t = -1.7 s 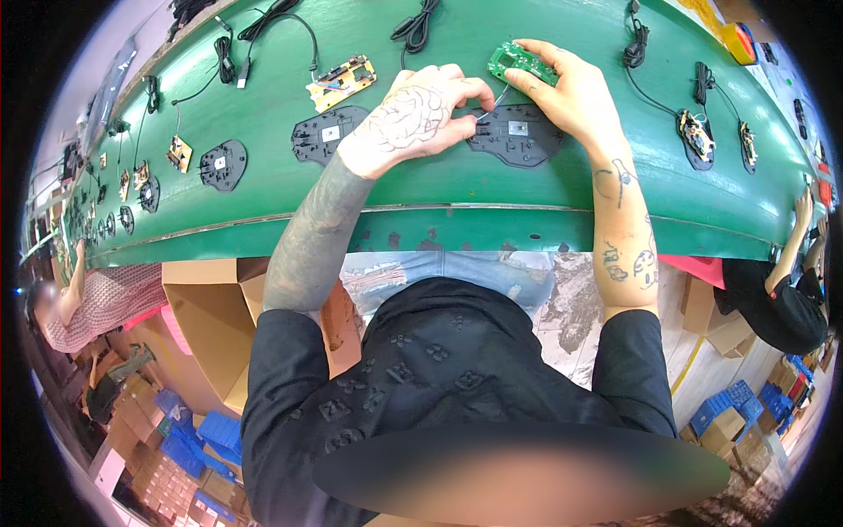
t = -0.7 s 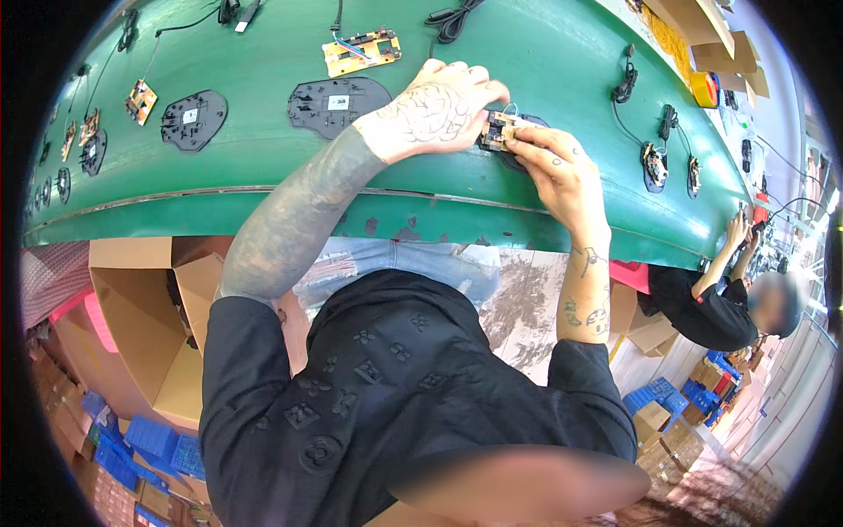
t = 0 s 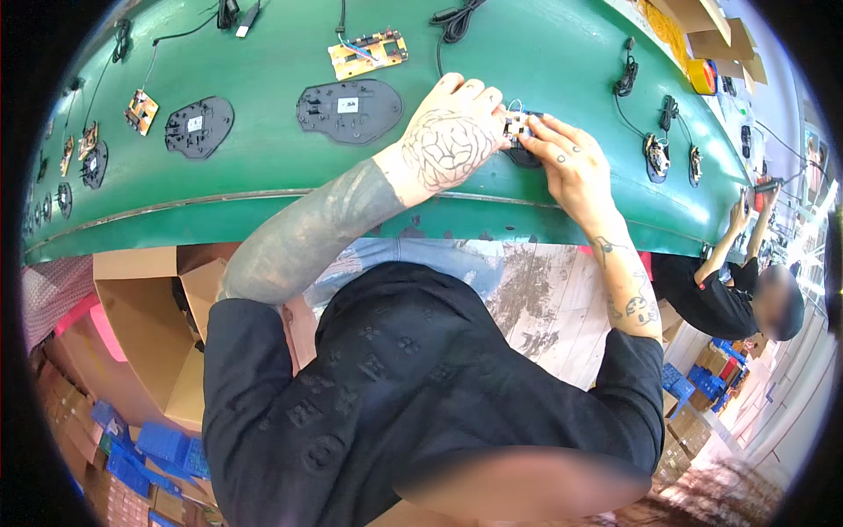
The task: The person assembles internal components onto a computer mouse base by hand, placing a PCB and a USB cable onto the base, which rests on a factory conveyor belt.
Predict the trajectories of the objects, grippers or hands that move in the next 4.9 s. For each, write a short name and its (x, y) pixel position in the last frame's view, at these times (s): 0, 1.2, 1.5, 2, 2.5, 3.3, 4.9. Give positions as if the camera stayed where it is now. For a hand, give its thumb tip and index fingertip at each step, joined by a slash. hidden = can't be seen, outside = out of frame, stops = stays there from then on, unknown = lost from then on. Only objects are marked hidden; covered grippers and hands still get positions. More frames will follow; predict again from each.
mouse circuit board with USB cable: (515, 128) (504, 124) (509, 121) (510, 120) (519, 123) (524, 124) (643, 121)
mouse circuit board with USB cable: (367, 54) (367, 54) (367, 54) (367, 54) (367, 54) (367, 54) (463, 54)
black plastic mouse base: (524, 142) (513, 141) (518, 140) (520, 142) (525, 140) (538, 144) (643, 132)
left hand: (503, 139)/(495, 113) (489, 135)/(496, 105) (487, 132)/(493, 101) (490, 129)/(498, 99) (468, 106)/(469, 100) (479, 104)/(461, 97) (456, 89)/(446, 37)
right hand: (546, 150)/(524, 134) (525, 131)/(528, 121) (526, 129)/(527, 120) (529, 128)/(530, 119) (539, 132)/(540, 119) (545, 135)/(543, 123) (495, 40)/(480, 41)

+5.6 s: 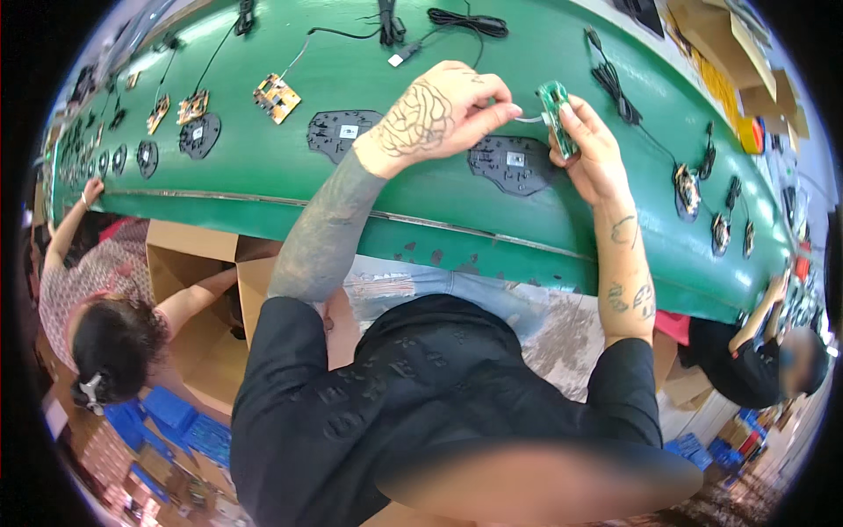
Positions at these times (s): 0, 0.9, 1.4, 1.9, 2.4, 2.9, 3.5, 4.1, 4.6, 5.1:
mouse circuit board with USB cable: (557, 119) (550, 121) (536, 116) (538, 139) (528, 165) (523, 170) (530, 168) (513, 149) (527, 157) (529, 156)
black plastic mouse base: (514, 163) (514, 163) (514, 163) (514, 163) (514, 163) (514, 163) (538, 186) (522, 171) (531, 176) (534, 177)
left hand: (514, 116)/(502, 109) (478, 154)/(475, 141) (473, 149)/(488, 142) (484, 151)/(496, 144) (481, 154)/(499, 144) (490, 156)/(516, 140) (513, 186)/(508, 154) (506, 166)/(509, 130) (508, 171)/(518, 139) (508, 174)/(519, 140)
right hand: (561, 107)/(545, 99) (534, 131)/(553, 103) (524, 125)/(540, 95) (546, 158)/(543, 131) (541, 187)/(532, 165) (540, 193)/(528, 179) (554, 196)/(541, 179) (544, 179)/(525, 158) (546, 185)/(530, 162) (552, 188)/(533, 164)

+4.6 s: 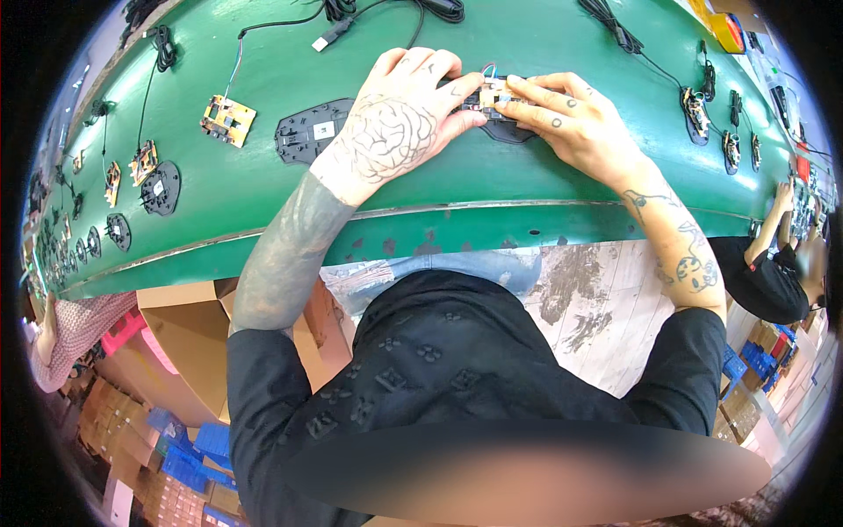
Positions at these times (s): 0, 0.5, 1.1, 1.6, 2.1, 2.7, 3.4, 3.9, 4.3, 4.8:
mouse circuit board with USB cable: (495, 97) (500, 96) (494, 92) (494, 94) (500, 93) (500, 93) (501, 88) (498, 88) (505, 93) (513, 93)
left hand: (478, 118)/(480, 79) (479, 121)/(482, 80) (477, 118)/(480, 77) (473, 112)/(475, 72) (475, 115)/(483, 74) (481, 116)/(481, 78) (440, 82)/(440, 78) (447, 87)/(448, 82) (453, 93)/(456, 84) (452, 90)/(469, 84)
right hand: (526, 123)/(501, 102) (534, 125)/(504, 103) (542, 118)/(502, 99) (528, 107)/(512, 80) (525, 101)/(527, 89) (525, 102)/(525, 87) (528, 98)/(531, 82) (530, 96)/(528, 83) (511, 109)/(508, 92) (514, 110)/(513, 88)

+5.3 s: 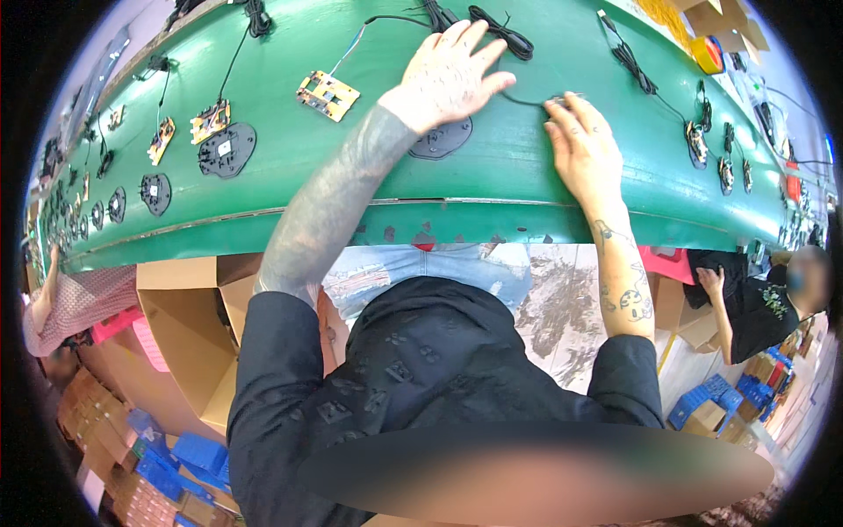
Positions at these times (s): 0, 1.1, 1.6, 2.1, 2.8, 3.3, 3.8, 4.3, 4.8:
mouse circuit board with USB cable: (558, 105) (634, 113) stops
mouse circuit board with USB cable: (328, 95) (329, 101) (430, 71) (447, 58) (450, 62) (464, 61) (477, 80) (477, 70) (478, 112)
black plastic mouse base: (441, 136) (441, 136) (441, 136) (441, 136) (448, 123) (462, 129) stops
left hand: (504, 78)/(499, 50) (303, 63)/(314, 49) (400, 95)/(396, 84) (383, 102)/(383, 93) (385, 107)/(381, 99) (392, 104)/(385, 98) (414, 124)/(400, 117) (419, 120)/(438, 106) (424, 123)/(454, 104)
right hand: (550, 124)/(552, 103) (355, 111)/(347, 75) (479, 52)/(457, 46) (475, 57)/(478, 38) (466, 113)/(471, 104) (470, 80)/(482, 65) (478, 87)/(487, 73) (482, 79)/(492, 60) (499, 135)/(496, 114)

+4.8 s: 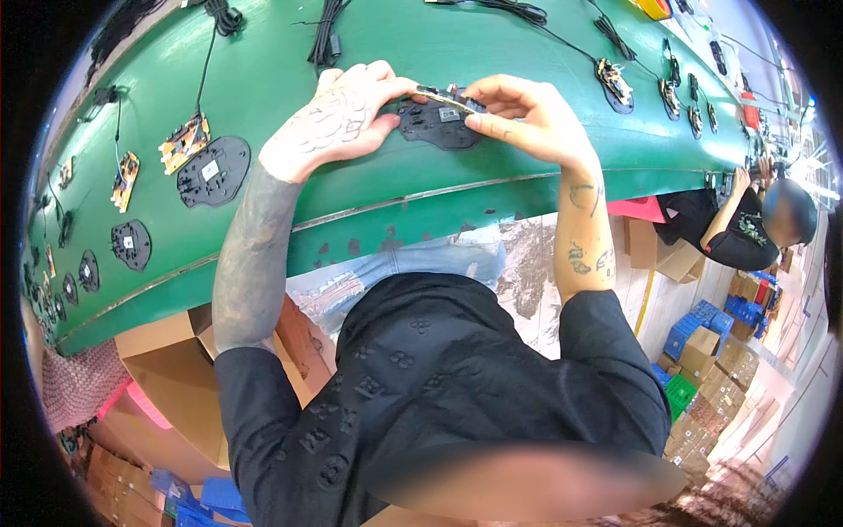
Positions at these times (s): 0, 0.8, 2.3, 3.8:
mouse circuit board with USB cable: (448, 99) (453, 108) (468, 109) (418, 90)
black plastic mouse base: (441, 121) (441, 121) (467, 124) (412, 103)
left hand: (388, 117)/(416, 93) (406, 112)/(427, 85) (438, 121)/(439, 97) (414, 109)/(391, 76)
right hand: (469, 118)/(462, 97) (471, 130)/(462, 109) (492, 130)/(478, 112) (476, 108)/(434, 91)

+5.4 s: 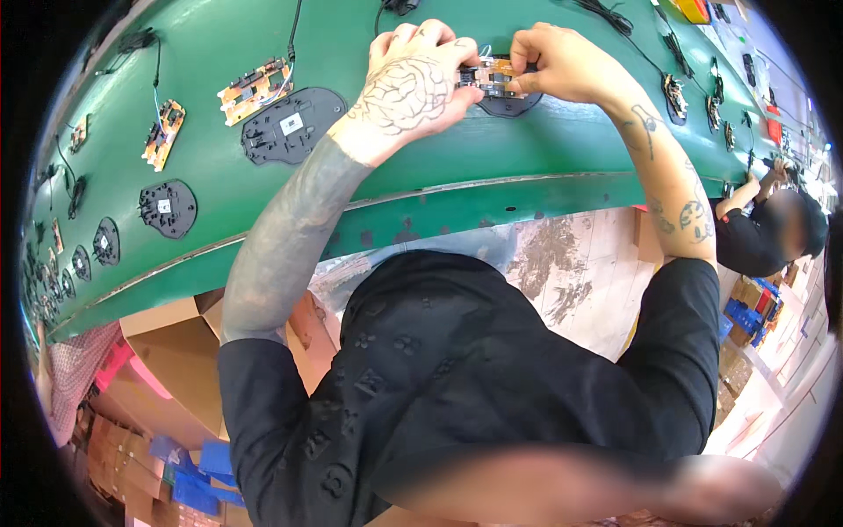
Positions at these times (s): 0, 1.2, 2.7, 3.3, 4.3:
black plastic mouse base: (504, 94) (504, 86) (508, 87) (504, 83) (487, 79)
left hand: (472, 95)/(470, 64) (482, 87)/(475, 53) (482, 86)/(477, 55) (456, 73)/(459, 43) (423, 70)/(426, 55)

